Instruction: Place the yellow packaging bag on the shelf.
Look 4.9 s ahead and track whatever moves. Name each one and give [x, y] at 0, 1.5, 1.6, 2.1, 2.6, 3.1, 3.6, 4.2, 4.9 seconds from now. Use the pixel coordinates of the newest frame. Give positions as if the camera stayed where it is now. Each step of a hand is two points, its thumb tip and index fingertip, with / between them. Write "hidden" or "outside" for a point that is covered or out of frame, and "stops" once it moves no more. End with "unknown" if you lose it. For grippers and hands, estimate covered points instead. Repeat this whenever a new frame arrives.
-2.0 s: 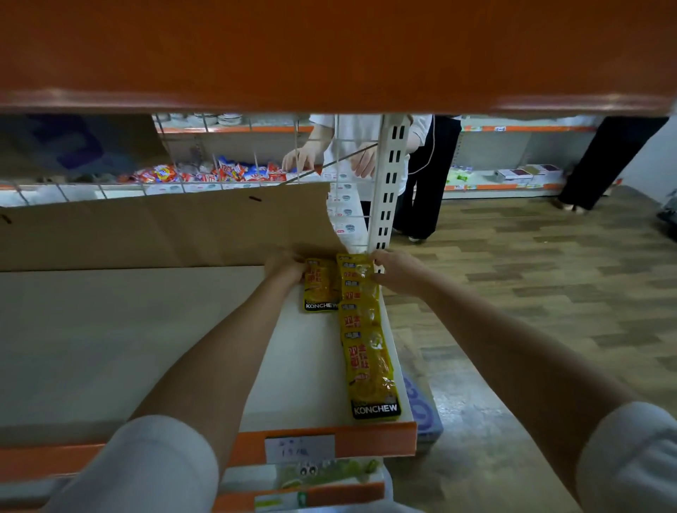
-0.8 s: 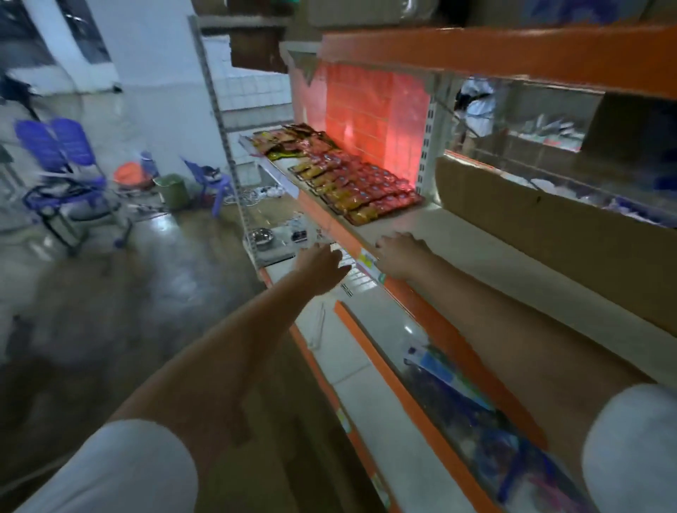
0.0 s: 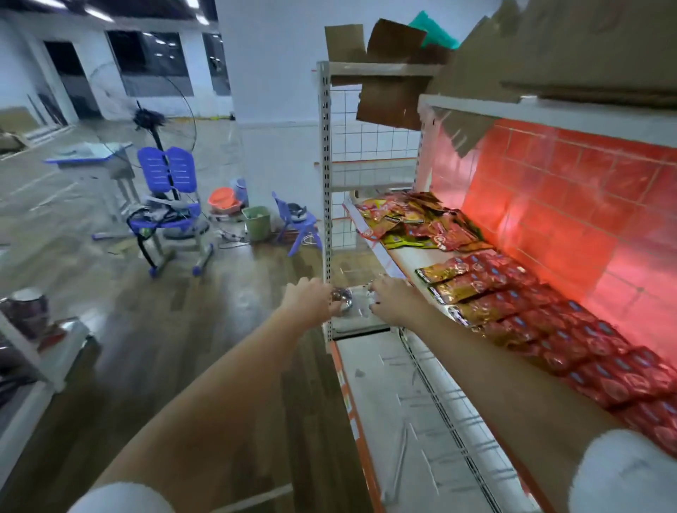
yellow KONCHEW snack packet: hidden [393, 201] [395, 198] [389, 178] [390, 191] [380, 174] [391, 190] [391, 187] [395, 186]
red KONCHEW snack packet: hidden hidden hidden [411, 184] [408, 190] [408, 191] [414, 194] [417, 194] [416, 202]
left hand: [340, 299]/[326, 295] [394, 200]/[384, 201] [396, 194]/[393, 195] [390, 174]/[392, 174] [391, 187]/[396, 187] [383, 163]/[392, 178] [393, 184]/[400, 191] [389, 187]/[392, 185] [400, 179]/[400, 179]
right hand: [371, 304]/[374, 291] [417, 201]/[423, 200] [419, 197]/[423, 197] [410, 192]/[406, 191] [398, 197]/[404, 192] [399, 199]/[407, 192] [403, 200]/[414, 197] [407, 201]/[414, 196] [405, 208]/[416, 206]

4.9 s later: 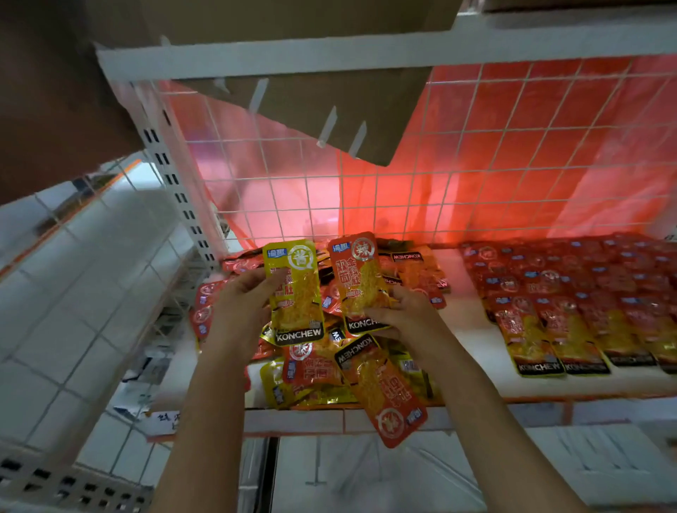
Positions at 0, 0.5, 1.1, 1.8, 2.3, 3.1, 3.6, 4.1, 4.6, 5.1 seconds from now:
yellow KONCHEW snack packet: [293, 292] [401, 312] outside outside outside outside outside outside outside outside
red KONCHEW snack packet: [360, 283] [454, 331] outside outside outside outside outside outside stops
left hand: [285, 272]/[287, 272] [393, 289]/[390, 288] outside outside outside outside outside outside outside outside
right hand: [361, 310]/[359, 289] [454, 362]/[452, 341] outside outside outside outside outside outside outside outside

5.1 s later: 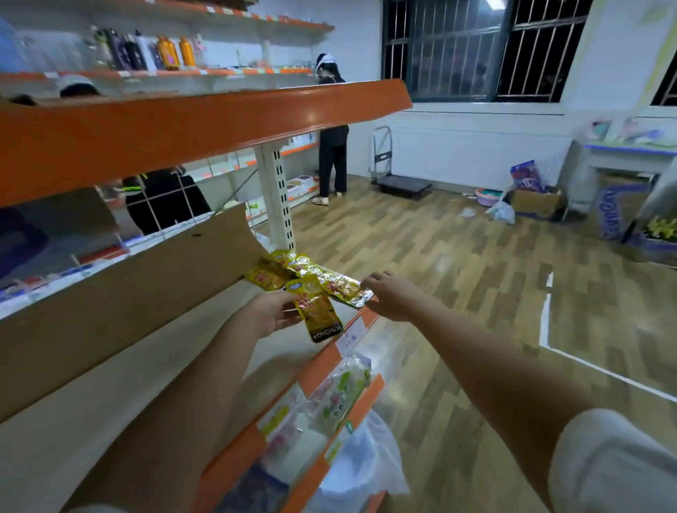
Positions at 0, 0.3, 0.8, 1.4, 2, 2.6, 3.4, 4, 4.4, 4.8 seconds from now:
yellow KONCHEW snack packet: [314, 308] [284, 282] [283, 273] [283, 273] [279, 266] hidden hidden hidden hidden hidden
left hand: [298, 298]/[299, 298] [269, 280]/[270, 277] [263, 281]/[266, 274] [253, 282]/[254, 286] [145, 424]/[110, 432] unknown
right hand: [364, 298]/[359, 281] [336, 257]/[331, 248] [310, 247]/[300, 241] [299, 242]/[285, 237] [183, 371]/[146, 371] unknown

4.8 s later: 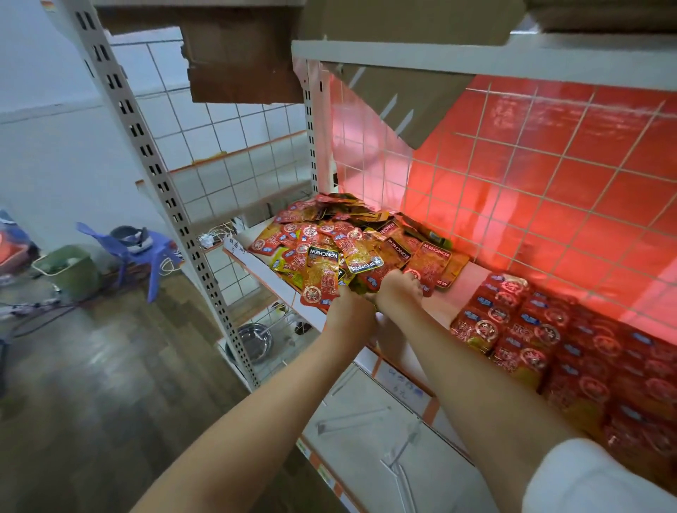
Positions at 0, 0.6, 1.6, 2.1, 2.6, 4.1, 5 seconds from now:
yellow KONCHEW snack packet: hidden hidden [365, 308] [370, 306] [380, 288] [263, 319] [341, 328]
yellow KONCHEW snack packet: hidden [395, 305] [394, 307] [396, 313] [417, 296] [334, 292] [392, 354]
left hand: [363, 305]/[356, 297] [365, 284]/[367, 283] [366, 304]/[345, 309] [371, 300]/[357, 286] [373, 286]/[378, 287] [252, 297]/[272, 300] [344, 293]/[349, 297]
right hand: [373, 291]/[398, 278] [386, 292]/[400, 292] [395, 314]/[399, 307] [382, 309]/[393, 313] [400, 299]/[404, 287] [323, 289]/[307, 287] [376, 373]/[385, 350]

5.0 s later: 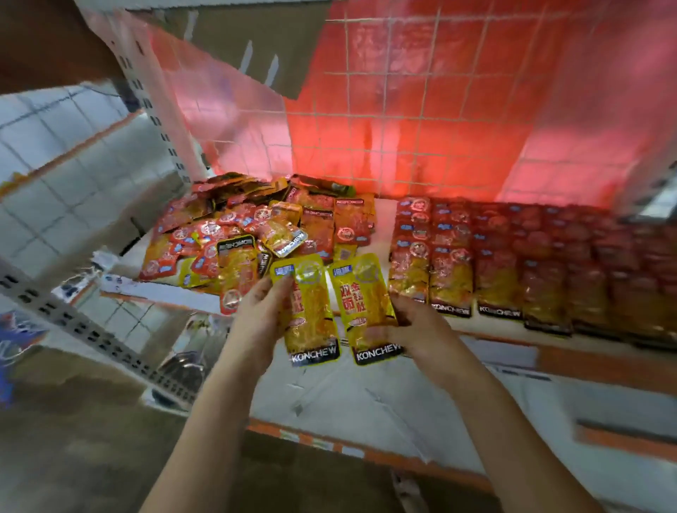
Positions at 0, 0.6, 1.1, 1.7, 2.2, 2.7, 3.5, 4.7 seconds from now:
yellow KONCHEW snack packet: [305, 310] outside outside outside outside outside outside outside
yellow KONCHEW snack packet: [365, 309] outside hidden hidden outside outside outside outside
left hand: [291, 274]/[299, 276] outside outside outside outside outside outside outside
right hand: [359, 333]/[357, 308] outside outside outside outside outside outside outside

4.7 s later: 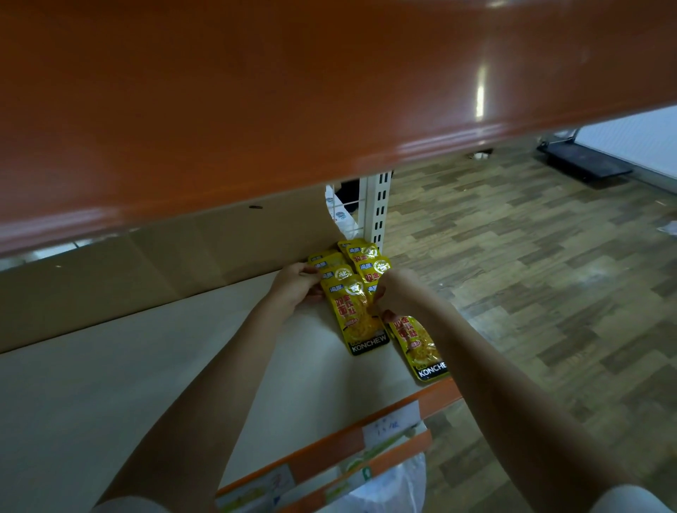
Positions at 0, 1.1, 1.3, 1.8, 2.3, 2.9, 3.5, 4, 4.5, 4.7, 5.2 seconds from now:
left hand: [321, 274]/[322, 270] [53, 498]/[25, 472] outside unknown
right hand: [370, 306]/[378, 309] [110, 450]/[87, 428] outside unknown

